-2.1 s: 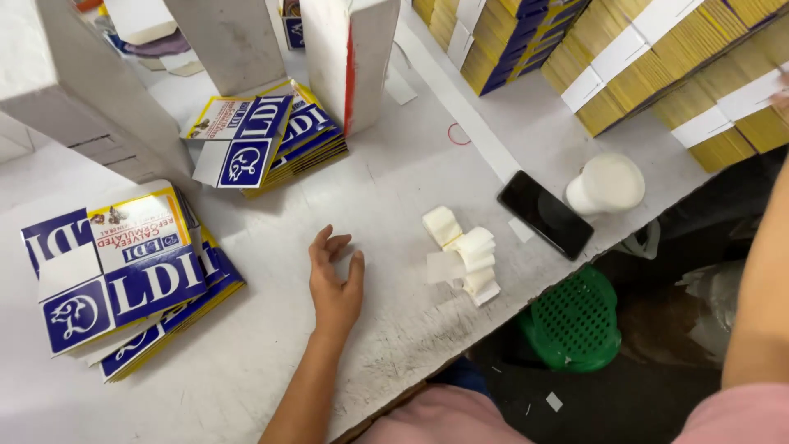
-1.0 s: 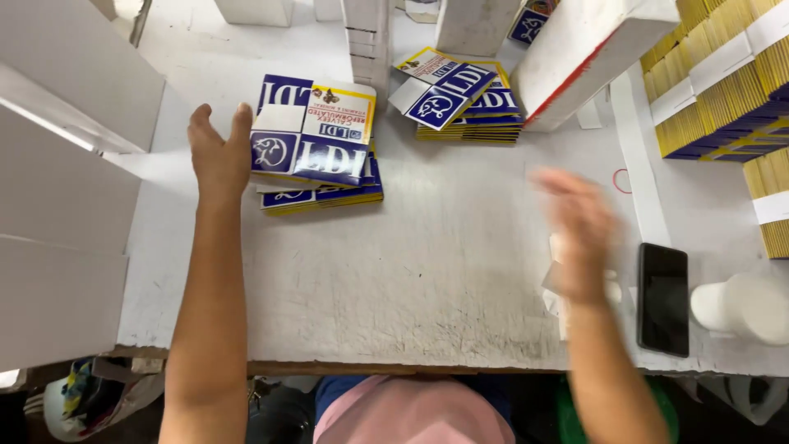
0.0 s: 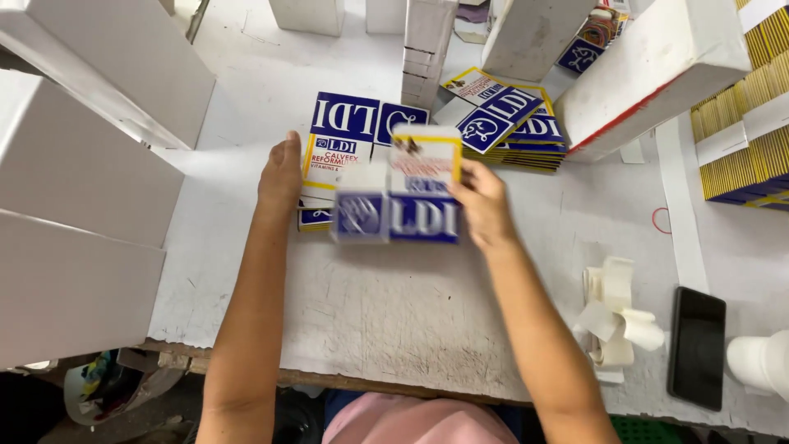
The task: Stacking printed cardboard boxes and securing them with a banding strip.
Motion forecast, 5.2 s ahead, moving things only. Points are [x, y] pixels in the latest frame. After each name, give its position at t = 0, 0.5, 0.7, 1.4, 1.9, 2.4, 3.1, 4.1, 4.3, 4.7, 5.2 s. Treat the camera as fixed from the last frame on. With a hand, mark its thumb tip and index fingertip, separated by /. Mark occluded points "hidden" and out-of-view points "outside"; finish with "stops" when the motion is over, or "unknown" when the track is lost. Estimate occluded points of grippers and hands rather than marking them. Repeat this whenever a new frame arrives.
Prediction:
stack of flat blue and yellow LDI cartons: [345, 154] [364, 160] [365, 164] [369, 182] [345, 255] [396, 271] [370, 289] [342, 293] [332, 314] [382, 317] [396, 321]
smaller stack of flat blue and yellow LDI cartons: [503, 120] [503, 120] [503, 120] [526, 146] [416, 242] [409, 250] hidden hidden hidden hidden hidden
single flat blue and white LDI carton: [404, 191] [532, 290] stops
left hand: [289, 133]/[290, 143] [343, 179]/[289, 157] [344, 178]/[287, 153] [350, 196]/[311, 183] [347, 321]/[344, 314] [383, 226]/[347, 212] [337, 306]/[290, 217] [295, 361]/[244, 278] [290, 377]/[263, 318] [338, 359]/[318, 291] [400, 373]/[455, 297]
right hand: [453, 181]/[456, 160] [536, 185]/[558, 167] [523, 127]/[522, 141] [530, 165]/[543, 158] [443, 238]/[443, 228] [435, 247]/[442, 225] [418, 331]/[432, 253] [379, 327]/[379, 290] [373, 332]/[378, 280] [389, 346]/[391, 313] [409, 371]/[430, 317]

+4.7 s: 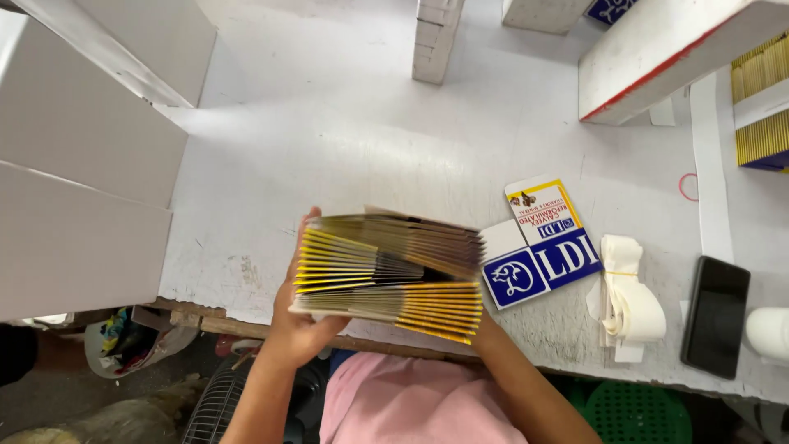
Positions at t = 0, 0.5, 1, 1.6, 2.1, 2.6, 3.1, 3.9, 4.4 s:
stack of flat blue and yellow LDI cartons: [388, 271] [402, 274] [414, 268] [410, 267] [409, 267] [415, 265] [422, 267] [419, 255] [417, 253]
left hand: [344, 308]/[323, 237] [405, 321]/[464, 242] [428, 339]/[475, 241] [424, 330]/[476, 237] [423, 332]/[477, 239] [414, 320]/[471, 233] [419, 293]/[461, 239] [415, 295]/[450, 245] [417, 297]/[451, 248]
right hand: [395, 301]/[397, 269] [415, 323]/[437, 271] [513, 274]/[509, 251] [510, 280]/[501, 261] [501, 306]/[498, 274] [484, 296]/[485, 236] [423, 204]/[409, 204] [382, 185]/[361, 163] [369, 202]/[369, 192]

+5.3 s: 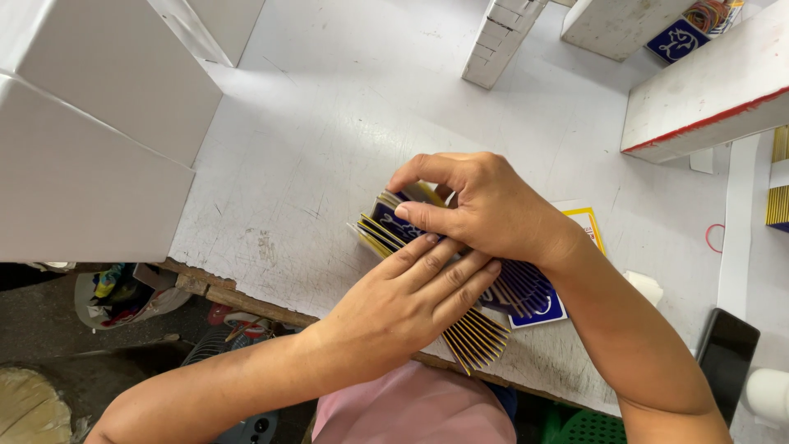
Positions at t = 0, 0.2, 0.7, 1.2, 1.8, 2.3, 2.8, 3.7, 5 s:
stack of flat blue and yellow LDI cartons: [450, 269] [447, 281] [447, 262] [449, 259] [447, 258] [449, 259] [446, 258] [429, 264] [409, 253]
left hand: [444, 305]/[490, 260] [450, 304]/[501, 261] [441, 285]/[490, 222] [442, 283]/[491, 219] [441, 282]/[492, 220] [445, 283]/[491, 219] [449, 291]/[490, 221] [430, 300]/[469, 259] [364, 293]/[331, 213]
right hand: [403, 210]/[398, 184] [428, 195]/[404, 167] [522, 352]/[528, 330] [500, 349]/[508, 324] [499, 364]/[508, 327] [503, 368]/[509, 331] [508, 362]/[508, 329] [431, 349]/[528, 258] [433, 299]/[437, 278]

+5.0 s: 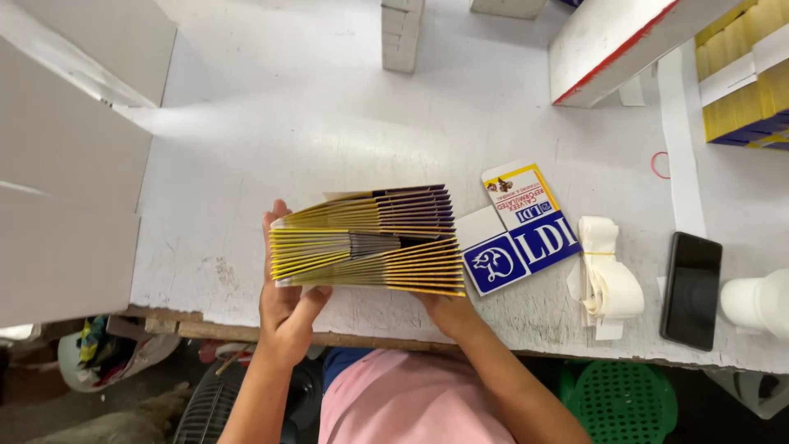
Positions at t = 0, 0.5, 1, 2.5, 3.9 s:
stack of flat blue and yellow LDI cartons: [367, 242] [373, 247] [379, 251] [366, 259] [378, 210]
left hand: [323, 287]/[273, 217] [319, 281]/[249, 207] [334, 286]/[313, 245] [336, 289]/[309, 246] [332, 225]/[312, 183]
right hand: [407, 282]/[406, 261] [406, 279]/[405, 253] [409, 281]/[408, 262] [411, 275]/[406, 259] [406, 232]/[400, 222]

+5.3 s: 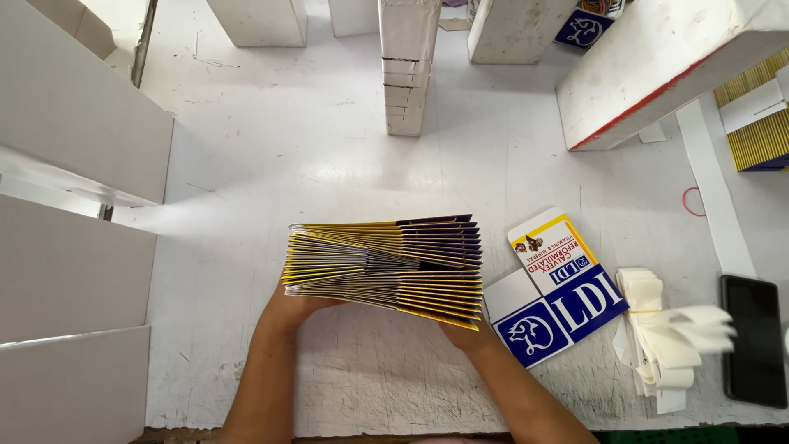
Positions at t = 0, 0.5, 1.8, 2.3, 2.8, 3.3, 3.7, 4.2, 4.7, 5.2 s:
left hand: [357, 286]/[354, 263] [353, 280]/[352, 264] [361, 272]/[360, 241] [364, 269]/[361, 232] [352, 286]/[347, 262] [356, 297]/[346, 252] [353, 298]/[340, 243] stops

